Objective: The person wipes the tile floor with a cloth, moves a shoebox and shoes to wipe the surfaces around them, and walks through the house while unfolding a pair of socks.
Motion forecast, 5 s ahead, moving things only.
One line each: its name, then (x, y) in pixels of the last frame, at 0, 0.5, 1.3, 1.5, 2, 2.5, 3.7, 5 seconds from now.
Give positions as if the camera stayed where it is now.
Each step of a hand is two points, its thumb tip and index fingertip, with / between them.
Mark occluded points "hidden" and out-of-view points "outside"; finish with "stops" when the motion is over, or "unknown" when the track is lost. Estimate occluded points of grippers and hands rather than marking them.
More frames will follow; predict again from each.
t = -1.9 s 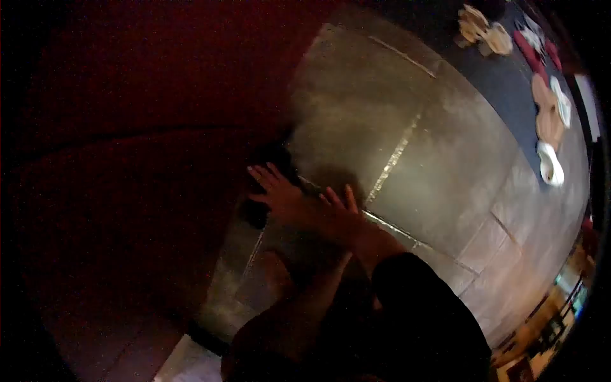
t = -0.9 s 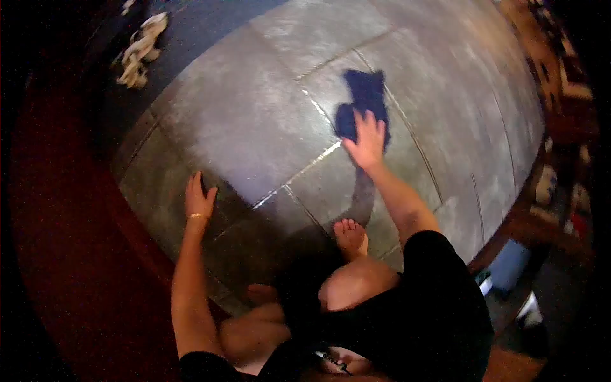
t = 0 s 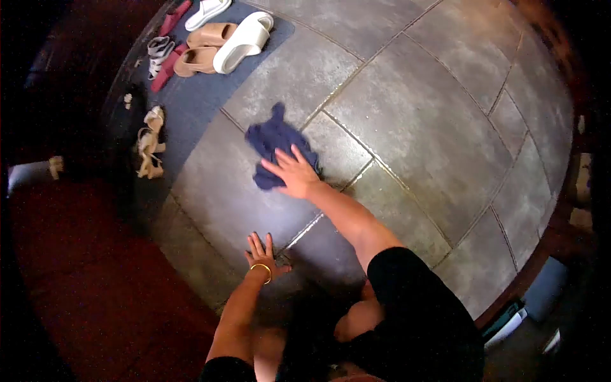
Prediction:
dark blue cloth: (279, 146) (375, 94) (263, 68) (206, 132) (277, 54) (266, 73) (401, 85) (423, 6)
left hand: (291, 268)/(266, 235) (239, 216)/(224, 195) (244, 174)/(214, 158) (241, 184)/(222, 162) (245, 185)/(213, 159) (243, 186)/(211, 155) (355, 59)/(320, 51) (406, 53)/(392, 23)
right hand: (280, 191)/(266, 160) (344, 119)/(355, 95) (244, 95)/(254, 76) (214, 160)/(201, 140) (250, 80)/(266, 64) (269, 89)/(261, 73) (404, 113)/(388, 84) (403, 12)/outside

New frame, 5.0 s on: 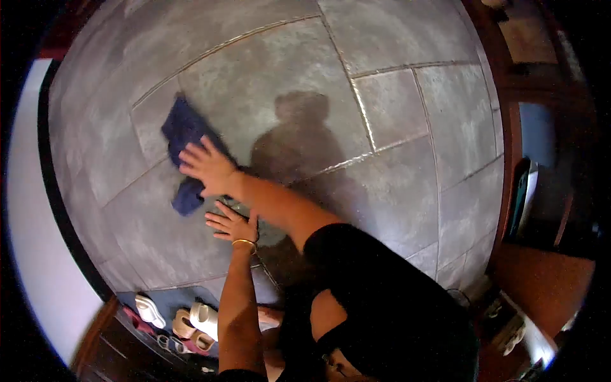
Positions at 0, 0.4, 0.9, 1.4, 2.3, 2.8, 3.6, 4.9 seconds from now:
dark blue cloth: (193, 148) (376, 88) (392, 203) (262, 227) (243, 228) (241, 227) (239, 225) (244, 221)
right hand: (203, 193)/(183, 168) (351, 113)/(370, 83) (357, 205)/(381, 194) (283, 269)/(261, 250) (255, 215)/(256, 212) (262, 209)/(255, 198) (254, 264)/(251, 257) (233, 166)/(225, 146)

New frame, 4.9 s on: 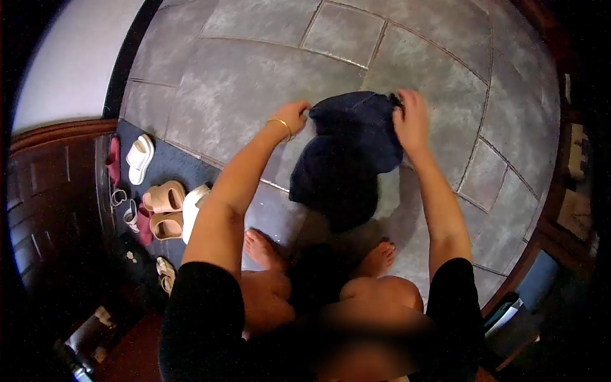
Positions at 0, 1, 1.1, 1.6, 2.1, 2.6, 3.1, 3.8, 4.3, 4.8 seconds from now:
dark blue cloth: (346, 155) (261, 128) (239, 161) (301, 119) (257, 204) (249, 182) (227, 132) (306, 112) (443, 150) (225, 107)
white platform slide sandal: (194, 208) (194, 208) (194, 208) (185, 214) (186, 235) stops
left hand: (304, 115)/(308, 108) (235, 215)/(232, 199) (227, 215)/(223, 198) (200, 220)/(200, 208) (212, 203)/(202, 183) (218, 193)/(212, 178) (175, 212)/(165, 203) (232, 183)/(218, 166) (209, 157)/(188, 149) (215, 160)/(191, 149)
right hand: (388, 110)/(398, 93) (250, 157)/(236, 142) (237, 197)/(222, 186) (289, 116)/(282, 97) (267, 233)/(245, 226) (249, 207)/(231, 204) (219, 128)/(212, 124) (300, 132)/(296, 108) (438, 129)/(457, 132) (214, 126)/(211, 105)

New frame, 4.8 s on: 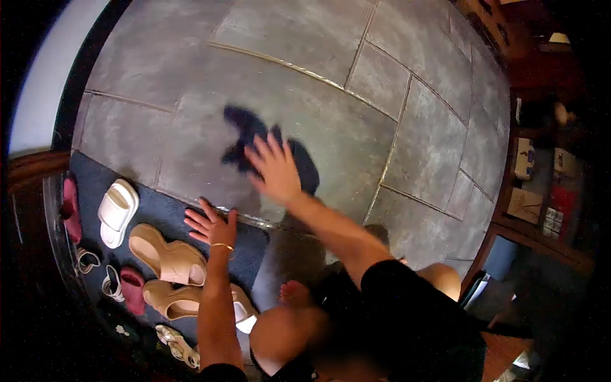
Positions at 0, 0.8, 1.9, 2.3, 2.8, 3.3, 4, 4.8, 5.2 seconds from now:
dark blue cloth: (269, 153) (221, 186) (139, 93) (229, 177) (183, 23) (183, 29) (136, 151) (100, 62) outside
dark blue-gray doormat: (158, 272) (158, 272) (146, 267) (144, 259) (130, 257) (130, 257) (109, 252) (93, 210) (93, 210)
left hand: (231, 211)/(199, 200) (229, 215)/(204, 204) (231, 270)/(232, 267) (236, 244)/(238, 226) (180, 271)/(165, 260) (159, 188)/(144, 193) (141, 206)/(139, 208) (126, 159)/(105, 153) (149, 179)/(123, 169)
right hand: (253, 177)/(250, 149) (246, 190)/(222, 201) (128, 104)/(124, 93) (226, 185)/(217, 194) (172, 31)/(171, 18) (178, 41)/(176, 31) (150, 165)/(143, 184) (96, 67)/(89, 67) outside

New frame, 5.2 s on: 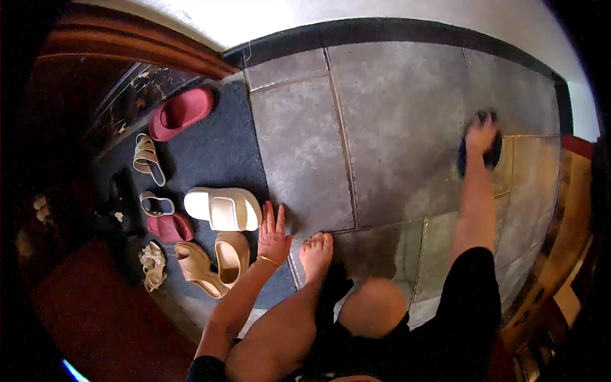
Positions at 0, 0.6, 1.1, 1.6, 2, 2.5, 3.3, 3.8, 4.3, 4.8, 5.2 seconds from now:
dark blue cloth: (480, 143) (360, 224) (379, 202) (441, 242) (409, 338) (437, 296) (413, 354) (451, 298) (339, 360) (442, 305) (446, 299)
left hand: (289, 236)/(280, 205) (288, 236)/(280, 204) (293, 227)/(285, 200) (406, 216)/(429, 196) (448, 247)/(472, 250) (453, 273)/(472, 274) (406, 316)/(433, 305) (397, 314)/(415, 312) (422, 292)/(446, 283) (431, 293)/(451, 281) (441, 209)/(448, 191)
right hand: (475, 116)/(488, 112) (361, 243)/(340, 242) (357, 228)/(357, 215) (422, 244)/(430, 233) (409, 326)/(420, 330) (428, 295)/(445, 292) (422, 352)/(422, 357) (451, 295)/(462, 296) (344, 359)/(342, 364) (442, 299)/(451, 301) (439, 303)/(449, 294)

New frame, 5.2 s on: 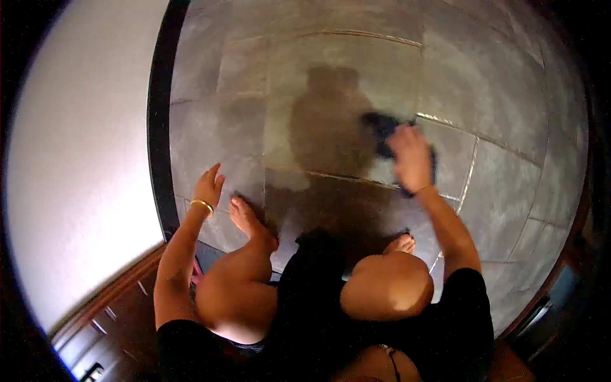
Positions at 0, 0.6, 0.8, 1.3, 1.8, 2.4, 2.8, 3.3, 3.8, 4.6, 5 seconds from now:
dark blue cloth: (401, 145) (259, 191) (258, 163) (184, 136) (189, 224) (184, 101) (173, 157) (196, 39) (225, 92) (218, 174) (211, 170)
left hand: (222, 177)/(217, 164) (129, 165)/(136, 165) (82, 218)/(83, 215) (176, 206)/(167, 208) (218, 221)/(208, 233) (217, 220)/(206, 235) (213, 215)/(198, 228) (208, 152)/(187, 158) (206, 152)/(187, 157) (173, 188)/(176, 185) (168, 168)/(166, 165)
right hand: (400, 158)/(393, 140) (257, 209)/(244, 195) (262, 168)/(256, 156) (191, 154)/(180, 147) (190, 238)/(185, 242) (181, 108)/(177, 97) (176, 167)/(170, 166) (184, 53)/(185, 44) (240, 89)/(224, 106) (226, 181)/(216, 192) (222, 181)/(207, 178)

